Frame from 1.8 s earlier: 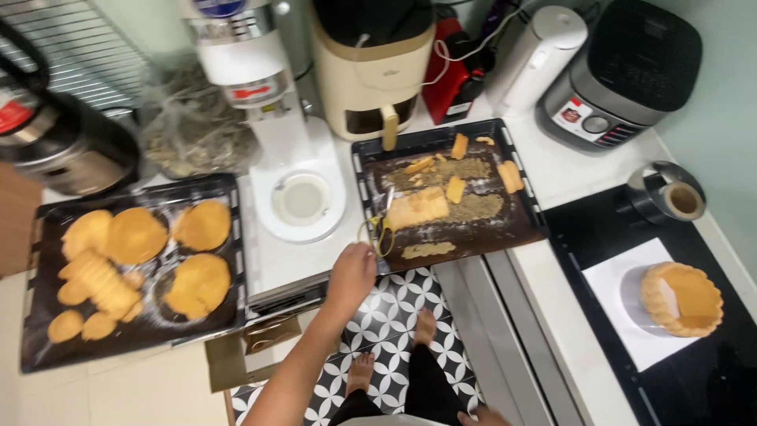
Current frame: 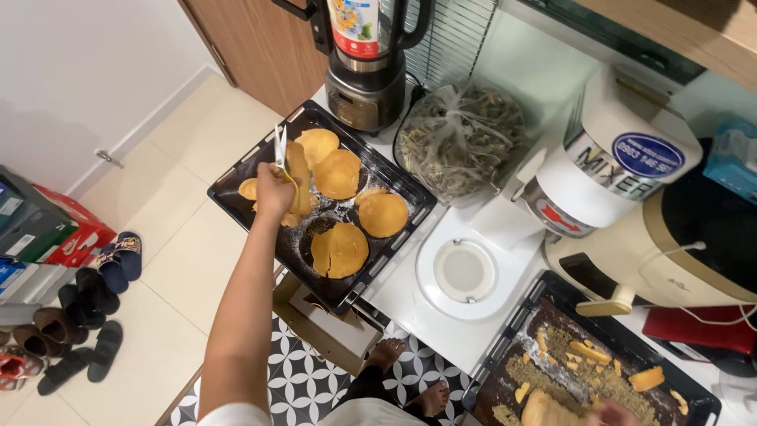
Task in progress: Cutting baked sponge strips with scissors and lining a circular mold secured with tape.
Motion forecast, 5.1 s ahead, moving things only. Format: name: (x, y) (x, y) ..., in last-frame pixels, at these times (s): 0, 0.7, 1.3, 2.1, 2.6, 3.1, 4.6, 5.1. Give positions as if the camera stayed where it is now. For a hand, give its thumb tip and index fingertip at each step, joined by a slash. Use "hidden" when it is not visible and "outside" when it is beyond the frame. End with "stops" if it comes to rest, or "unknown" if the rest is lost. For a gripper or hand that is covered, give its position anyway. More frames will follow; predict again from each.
yellow-handled scissors: (283, 168) (537, 357) (568, 374) (276, 143) (278, 135) (301, 188) (255, 200) (255, 200)
long ridged golden sponge strip: (298, 181) (613, 399) outside (612, 397) (610, 404) (618, 406) (585, 382) (585, 382)
large cracked sponge disc: (339, 250) (339, 250) (339, 250) (339, 250) (339, 250) (339, 250) (368, 239) (395, 227)
sponge disc with small tail: (317, 147) (317, 147) (317, 147) (317, 147) (311, 140) (318, 166) (298, 152) (298, 152)
left hand: (299, 179)/(280, 172) (526, 372)/(522, 341) (545, 384)/(546, 358) (281, 151)/(268, 145) (302, 147)/(274, 141) (321, 197)/(291, 186) (364, 241)/(353, 227) (392, 230)/(387, 206)
right hand: (570, 405)/(575, 386) (582, 382)/(575, 379) outside/(654, 425) (607, 388)/(623, 371) (606, 396)/(621, 381) (614, 394)/(629, 378) (381, 234)/(387, 214) (411, 231)/(416, 203)

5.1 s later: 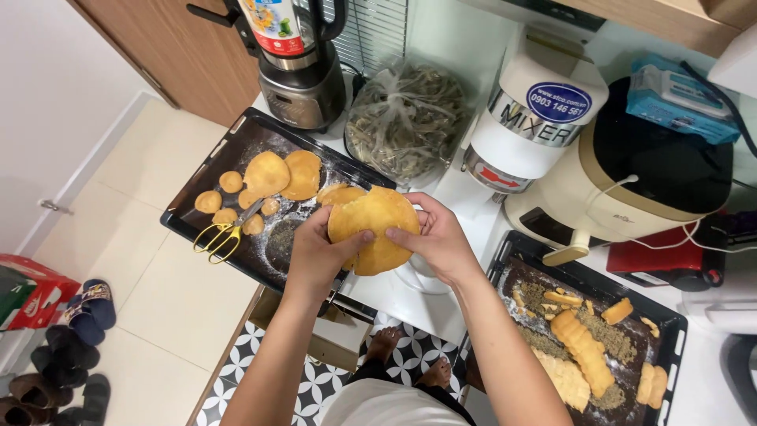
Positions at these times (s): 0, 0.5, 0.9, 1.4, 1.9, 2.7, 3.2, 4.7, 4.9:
large cracked sponge disc: (373, 231) (332, 231) (329, 248) (330, 253) (309, 248) (334, 239) (330, 238) (566, 331) (524, 290)
left hand: (370, 234)/(362, 211) (326, 235)/(318, 212) (329, 251)/(323, 233) (329, 254)/(328, 238) (311, 252)/(307, 235) (316, 233)/(322, 225) (306, 231)/(317, 227) (543, 310)/(540, 306) (511, 287)/(508, 276)
right hand: (390, 233)/(391, 203) (352, 227)/(348, 202) (334, 232)/(334, 217) (345, 216)/(344, 212) (422, 369)/(399, 337) (349, 231)/(348, 218) (351, 218)/(345, 216) (587, 342)/(577, 320) (590, 333)/(585, 320)

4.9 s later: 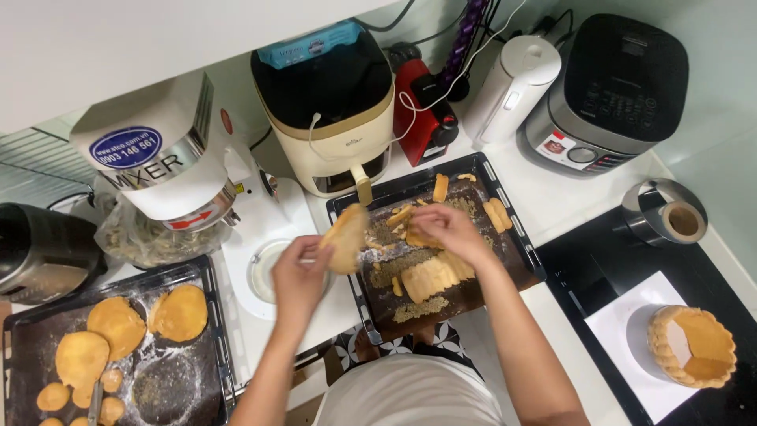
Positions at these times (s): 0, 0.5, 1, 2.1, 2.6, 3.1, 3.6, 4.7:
large cracked sponge disc: (345, 239) (212, 310) (196, 349) (108, 408) stops
round golden sponge disc: (180, 312) (180, 312) (180, 312) (132, 321) (131, 290) (123, 294) (119, 316) (76, 341)
left hand: (331, 248)/(324, 241) (193, 324)/(185, 321) (173, 377)/(175, 369) (135, 334)/(140, 324) (134, 349)/(45, 342) (106, 331)/(102, 318) (73, 347)/(83, 336) (71, 353)/(60, 333)
right hand: (418, 223)/(412, 215) (300, 302)/(292, 300) (194, 332)/(190, 329) (130, 314)/(123, 293) (143, 286)/(140, 273) (139, 290)/(137, 278) (152, 294)/(152, 289) (132, 295)/(129, 290)

